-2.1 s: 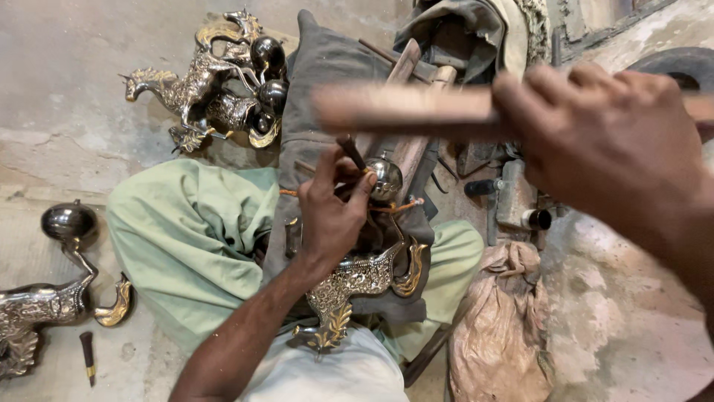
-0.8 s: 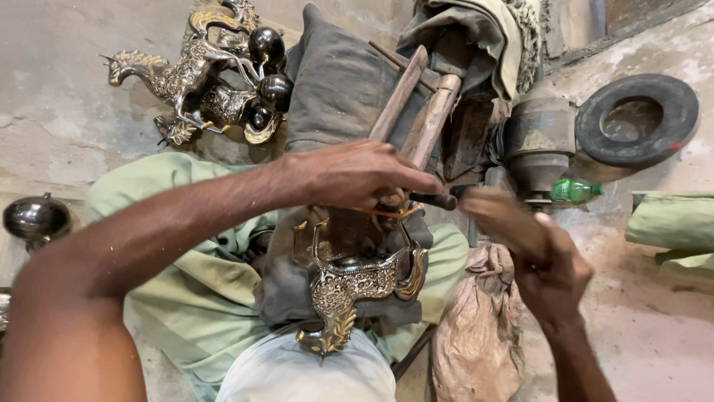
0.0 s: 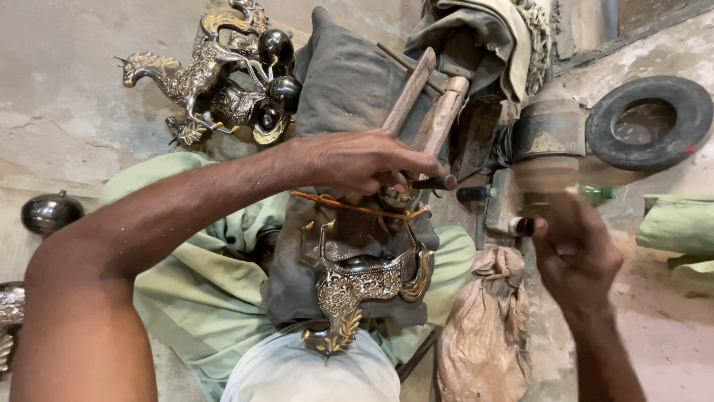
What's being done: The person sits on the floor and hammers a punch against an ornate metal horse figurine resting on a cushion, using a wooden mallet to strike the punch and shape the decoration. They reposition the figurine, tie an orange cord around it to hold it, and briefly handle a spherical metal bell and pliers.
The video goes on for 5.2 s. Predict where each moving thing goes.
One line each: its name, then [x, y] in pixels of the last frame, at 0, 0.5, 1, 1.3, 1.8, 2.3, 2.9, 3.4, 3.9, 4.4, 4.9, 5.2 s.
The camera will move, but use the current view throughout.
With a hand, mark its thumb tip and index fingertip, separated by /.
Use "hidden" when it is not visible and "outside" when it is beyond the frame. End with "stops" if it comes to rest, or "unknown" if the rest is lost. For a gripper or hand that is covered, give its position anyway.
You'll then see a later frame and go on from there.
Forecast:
wooden mallet stick: [554, 201] [527, 149] [481, 89] [471, 92] [520, 115] [527, 206] [530, 187] [521, 159] [481, 78] [436, 65] [454, 79] [452, 164]
black punch with yellow band: [431, 183] [395, 155] [363, 153] [371, 148] [385, 156] [393, 179] [392, 156] [389, 164] [361, 147] [348, 150] [348, 150] [275, 166]
left hand: [372, 177]/[442, 174] [387, 167]/[416, 133] [385, 177]/[372, 152] [385, 174]/[385, 142] [379, 175]/[393, 153] [368, 191]/[413, 174] [387, 177]/[406, 154] [381, 181]/[403, 166] [378, 168]/[380, 141] [381, 167]/[367, 136] [378, 168]/[363, 140] [300, 175]/[279, 150]
right hand: [540, 221]/[575, 195] [571, 165]/[575, 132] [536, 103]/[511, 57] [536, 114]/[524, 67] [548, 155]/[562, 112] [556, 203]/[561, 179] [555, 207]/[567, 163] [550, 165]/[565, 122] [535, 116]/[534, 53] [501, 73]/[484, 38] [494, 83]/[480, 58] [474, 219]/[475, 192]

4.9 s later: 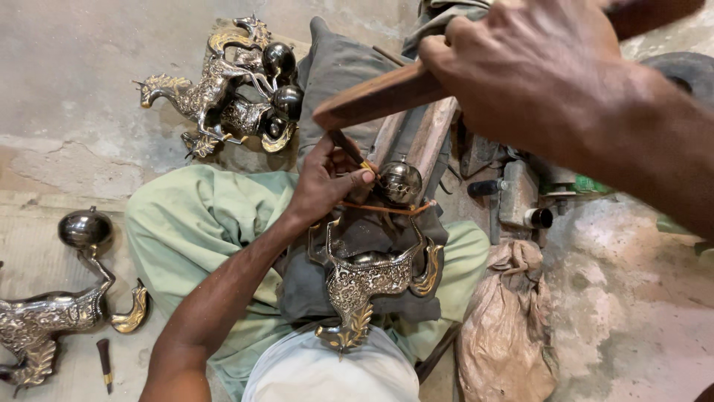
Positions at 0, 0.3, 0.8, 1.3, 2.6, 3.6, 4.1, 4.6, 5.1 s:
wooden mallet stick: [446, 76] [454, 158] [420, 259] [411, 271] [487, 216] [489, 222] [472, 233] [476, 231] [494, 219]
black punch with yellow band: [351, 151] [284, 170] [282, 202] [452, 133] [449, 166] [450, 174] [444, 189] [449, 187] [447, 178]
ornate metal horse figurine with ball: [370, 276] [370, 276] [372, 281] [390, 287] [418, 279] stops
left hand: [380, 166]/[365, 141] [307, 177]/[287, 156] [309, 213]/[300, 195] [472, 178]/[460, 154] [424, 175]/[451, 153] [421, 177]/[450, 167] [419, 187]/[449, 186] [423, 190]/[452, 188] [421, 174]/[448, 172]
right hand: [484, 76]/[470, 54] [479, 210]/[478, 184] [409, 306]/[403, 271] [401, 290]/[386, 268] [461, 240]/[477, 220] [466, 247]/[477, 225] [452, 255]/[469, 232] [452, 249]/[465, 228] [460, 237]/[472, 218]

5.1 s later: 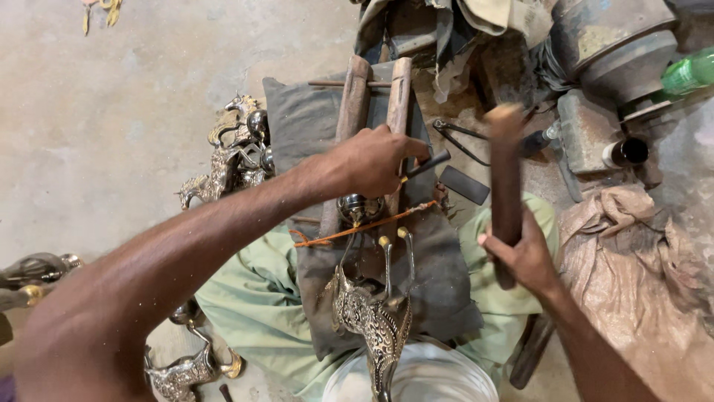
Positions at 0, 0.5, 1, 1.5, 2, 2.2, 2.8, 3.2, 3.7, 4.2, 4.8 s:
wooden mallet stick: [505, 192] [482, 130] [456, 124] [491, 112] [496, 166] [484, 195] [518, 218] [511, 194] [505, 123] [471, 100] [493, 94]
black punch with yellow band: [423, 168] [388, 152] [376, 164] [397, 150] [421, 167] [427, 174] [430, 190] [426, 165] [411, 150] [376, 154] [379, 145]
left hand: [387, 177]/[424, 160] [375, 177]/[384, 143] [376, 189]/[368, 150] [376, 178]/[391, 143] [387, 185]/[420, 159] [387, 183]/[429, 162] [392, 197]/[431, 188] [396, 191]/[427, 160] [383, 173]/[410, 140] [372, 181]/[371, 143] [372, 177]/[374, 136]
right hand: [462, 230]/[481, 198] [498, 163]/[497, 121] [505, 149]/[486, 104] [486, 180]/[495, 140] [482, 212]/[497, 186] [468, 233]/[485, 211] [464, 238]/[485, 218] [466, 222]/[484, 196] [477, 178]/[481, 144] [534, 108]/[513, 78] [528, 131]/[523, 98]

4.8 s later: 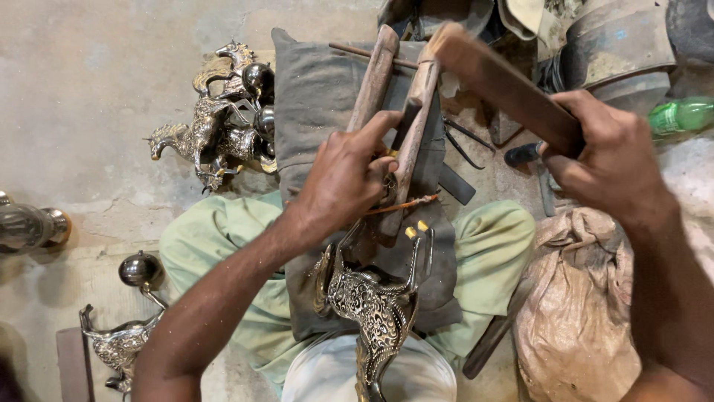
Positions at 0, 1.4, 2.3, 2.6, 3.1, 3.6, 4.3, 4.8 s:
wooden mallet stick: [519, 98] [504, 200] [520, 71] [474, 72] [481, 77] [536, 81] [517, 185] [534, 154]
black punch with yellow band: [404, 127] [433, 147] [406, 124] [372, 126] [376, 131] [409, 131] [423, 169] [419, 139]
left hand: [389, 159]/[401, 116] [405, 177]/[447, 144] [387, 159]/[402, 119] [377, 160]/[367, 126] [378, 159]/[369, 121] [388, 162]/[407, 120] [385, 178]/[431, 156] [395, 172]/[428, 126]
right hand: [544, 142]/[547, 108] [483, 223]/[508, 206] [528, 137]/[532, 100] [539, 86]/[515, 47] [539, 94]/[506, 57] [530, 155]/[536, 118] [520, 201]/[536, 184] [522, 186]/[540, 169]

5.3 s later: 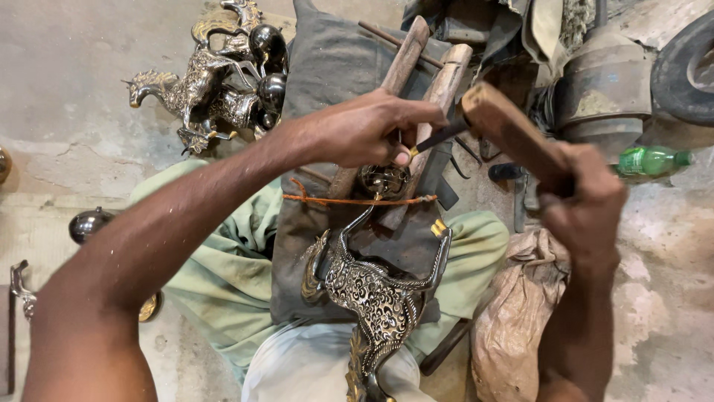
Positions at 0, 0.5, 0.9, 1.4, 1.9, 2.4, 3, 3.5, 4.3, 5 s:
wooden mallet stick: [520, 140] [517, 66] [488, 49] [516, 64] [546, 118] [558, 64] [469, 20] [458, 17] [496, 56] [493, 203]
black punch with yellow band: [437, 137] [398, 111] [377, 116] [401, 114] [429, 146] [403, 113] [360, 117] [351, 122] [444, 236] [443, 255]
ornate metal horse figurine with ball: [374, 293] [374, 293] [374, 293] [374, 293] [374, 293] [374, 293] [374, 293] [374, 293] [386, 317] [350, 266]
left hand: [405, 161]/[441, 128] [393, 149]/[393, 100] [384, 149]/[374, 112] [395, 153]/[398, 101] [396, 162]/[433, 130] [396, 151]/[404, 95] [378, 148]/[362, 111] [373, 150]/[356, 128] [443, 283]/[428, 259] [436, 283]/[407, 259]
right hand: [542, 171]/[553, 156] [564, 104]/[549, 66] [558, 61]/[534, 19] [578, 101]/[564, 65] [553, 159]/[560, 146] [561, 103]/[561, 75] [566, 28]/outside [552, 33]/outside [551, 88]/[528, 45] [467, 245]/[493, 221]

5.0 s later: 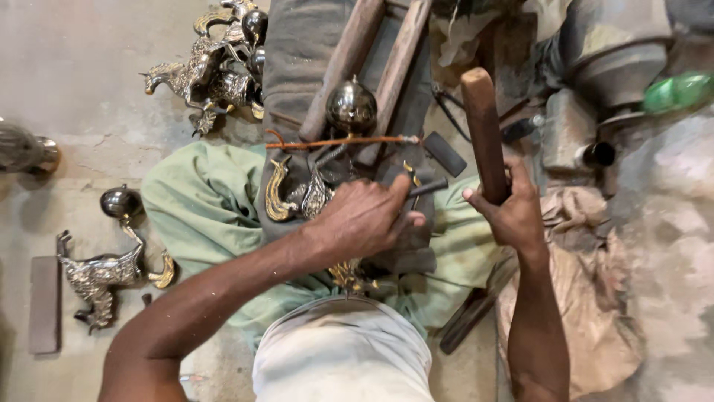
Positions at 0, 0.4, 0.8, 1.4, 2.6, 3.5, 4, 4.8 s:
wooden mallet stick: [485, 140] [475, 213] [469, 221] [470, 167] [531, 150] [473, 138] [471, 126] [500, 119]
black punch with yellow band: [425, 189] [354, 106] [380, 75] [411, 111] [408, 113] [402, 117] [399, 115] [406, 113]
ornate metal horse figurine with ball: [329, 207] [350, 221] stops
left hand: [420, 218]/[389, 198] [364, 121]/[366, 99] [390, 96]/[394, 38] [380, 122]/[424, 95] [369, 124]/[413, 101] [365, 134]/[410, 105] [367, 131]/[410, 98] [363, 137]/[411, 99]
right hand: [462, 189]/[489, 162] [445, 245]/[479, 211] [434, 247]/[466, 214] [440, 212]/[472, 182] [476, 187]/[510, 165] [480, 179]/[506, 153] [489, 164]/[510, 141] [497, 169]/[525, 141]

